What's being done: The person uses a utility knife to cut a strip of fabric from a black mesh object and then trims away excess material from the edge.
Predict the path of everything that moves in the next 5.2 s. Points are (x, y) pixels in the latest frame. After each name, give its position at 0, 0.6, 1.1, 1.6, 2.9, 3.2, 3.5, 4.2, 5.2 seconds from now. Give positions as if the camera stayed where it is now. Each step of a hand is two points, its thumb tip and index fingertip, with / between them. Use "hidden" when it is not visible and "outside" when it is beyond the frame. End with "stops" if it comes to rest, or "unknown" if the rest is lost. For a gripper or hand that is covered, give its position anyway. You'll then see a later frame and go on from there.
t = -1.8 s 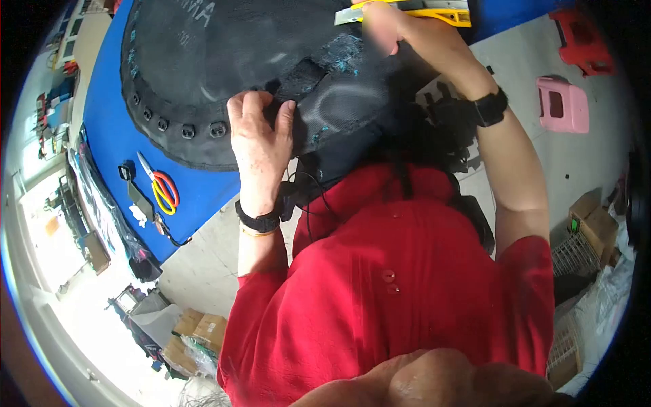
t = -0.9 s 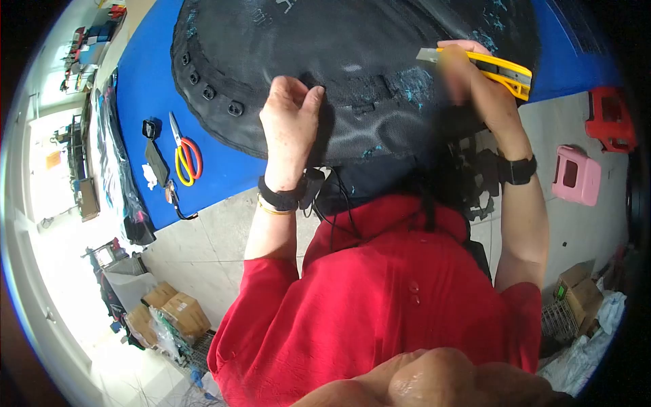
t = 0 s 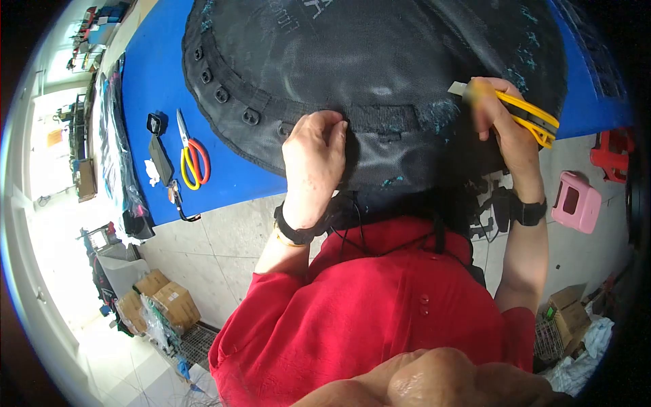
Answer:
yellow utility knife: (512, 109) (511, 106) (513, 108) (514, 114) (475, 124) (474, 123) (477, 127) (485, 140) (479, 135)
round black mesh mat with webbing strip: (374, 69) (371, 71) (380, 73) (397, 71) (387, 73) (390, 74) stops
left hand: (339, 123)/(334, 119) (342, 126)/(340, 120) (341, 123)/(340, 116) (380, 118)/(379, 97) (402, 114)/(390, 109) (403, 114)/(390, 111) (401, 114)/(390, 112) (411, 120)/(392, 111) (406, 122)/(392, 113)
right hand: (488, 93)/(474, 81) (487, 94)/(475, 82) (488, 92)/(475, 80) (490, 97)/(476, 84) (438, 123)/(435, 112) (437, 128)/(436, 112) (441, 131)/(441, 118) (451, 145)/(452, 135) (446, 129)/(442, 120)

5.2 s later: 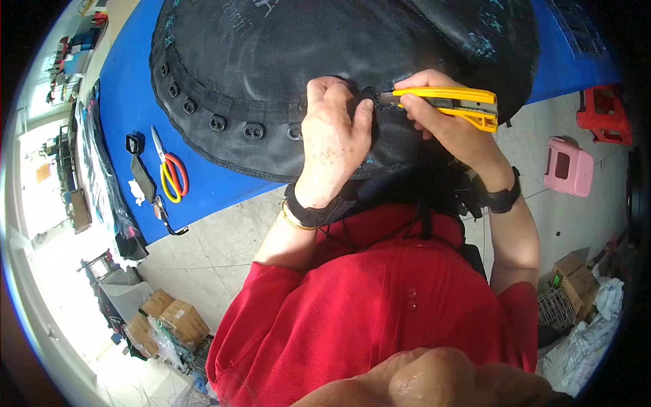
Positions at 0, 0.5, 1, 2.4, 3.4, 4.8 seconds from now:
yellow utility knife: (445, 103) (451, 112) (451, 105) (448, 110) (441, 102) (452, 115)
right hand: (407, 102)/(402, 94) (415, 116)/(412, 108) (411, 103)/(406, 95) (413, 109)/(408, 102) (404, 105)/(400, 95) (412, 121)/(411, 108)

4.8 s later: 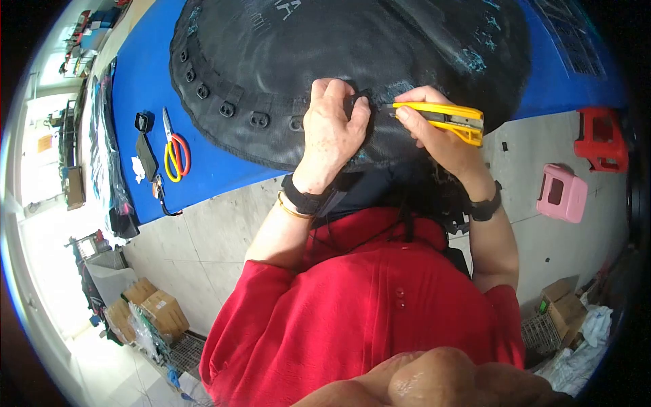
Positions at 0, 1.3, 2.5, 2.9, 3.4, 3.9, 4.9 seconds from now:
yellow utility knife: (436, 117) (423, 105) (431, 114) (427, 112) (434, 120) (438, 119) (425, 107)
right hand: (400, 120)/(400, 108) (391, 101)/(389, 90) (399, 111)/(398, 99) (396, 109)/(394, 100) (404, 117)/(403, 108) (405, 118)/(405, 109) (394, 109)/(392, 101)

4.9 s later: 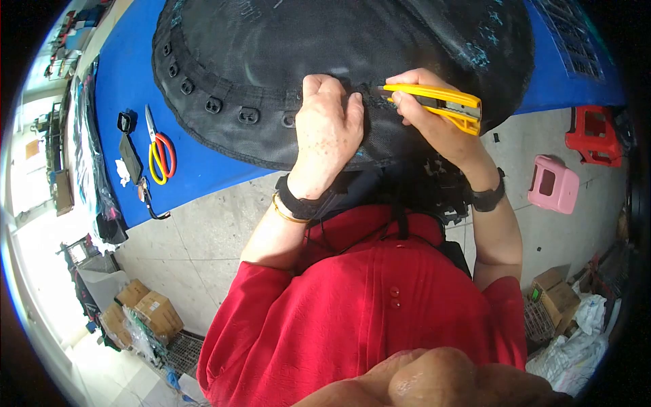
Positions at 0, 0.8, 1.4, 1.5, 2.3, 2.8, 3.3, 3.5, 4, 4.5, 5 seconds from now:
yellow utility knife: (432, 103) (443, 113) (434, 108) (434, 109) (444, 121) (446, 117) (426, 98) (427, 98) (435, 114) (440, 121) (443, 121)
right hand: (399, 104)/(397, 96) (408, 114)/(404, 100) (399, 119)/(393, 97) (399, 119)/(397, 101) (406, 123)/(407, 110) (416, 104)/(408, 88) (398, 89)/(392, 75) (399, 92)/(393, 79) (410, 109)/(405, 99) (415, 116)/(409, 108) (412, 115)/(407, 97)

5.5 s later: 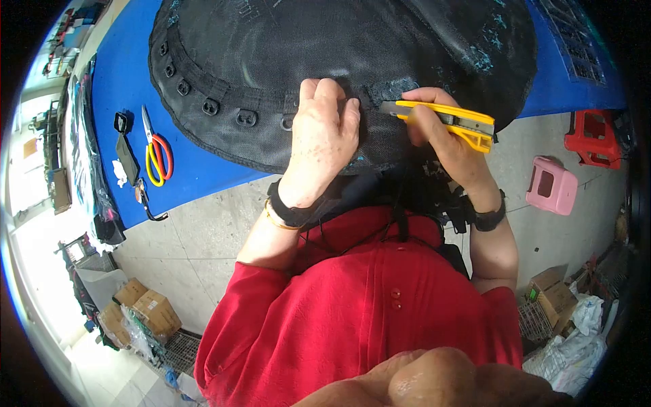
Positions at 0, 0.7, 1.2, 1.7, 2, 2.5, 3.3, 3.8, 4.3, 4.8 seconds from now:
yellow utility knife: (441, 119) (441, 117) (443, 118) (441, 119) (441, 120) (445, 119) (430, 103) (438, 112) (442, 128) (445, 145)
left hand: (356, 102)/(340, 95) (335, 95)/(327, 90) (334, 100)/(348, 93) (334, 100)/(341, 87) (353, 98)/(340, 81) (355, 95)/(342, 95) (355, 96)/(341, 95) (354, 96)/(340, 95) (354, 96)/(340, 95) (361, 97)/(345, 92)
right hand: (420, 108)/(408, 98) (420, 106)/(407, 98) (420, 106)/(408, 98) (421, 108)/(407, 98) (421, 110)/(407, 100) (419, 106)/(409, 94) (400, 95)/(396, 84) (408, 106)/(405, 95) (408, 128)/(414, 92) (414, 136)/(417, 105)

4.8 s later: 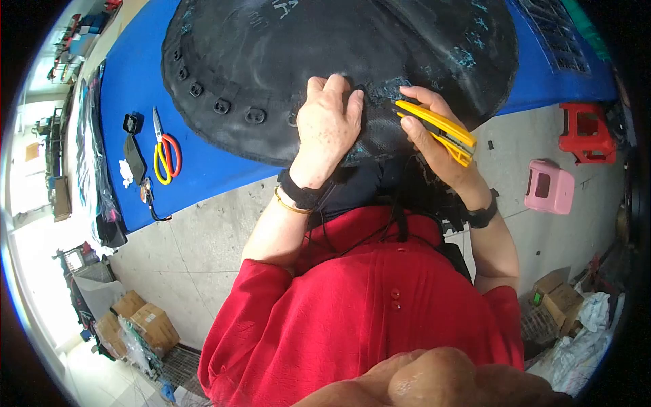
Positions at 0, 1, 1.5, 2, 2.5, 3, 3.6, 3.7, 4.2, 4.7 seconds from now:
yellow utility knife: (435, 128) (416, 95) (417, 94) (418, 96) (427, 102) (421, 93) (417, 94) (417, 94) (430, 105) (432, 106)
right hand: (407, 121)/(408, 96) (393, 88)/(389, 73) (392, 87)/(386, 75) (393, 91)/(386, 78) (402, 96)/(396, 89) (398, 85)/(390, 75) (392, 89)/(387, 80) (393, 91)/(387, 83) (405, 102)/(399, 93) (408, 102)/(402, 95)

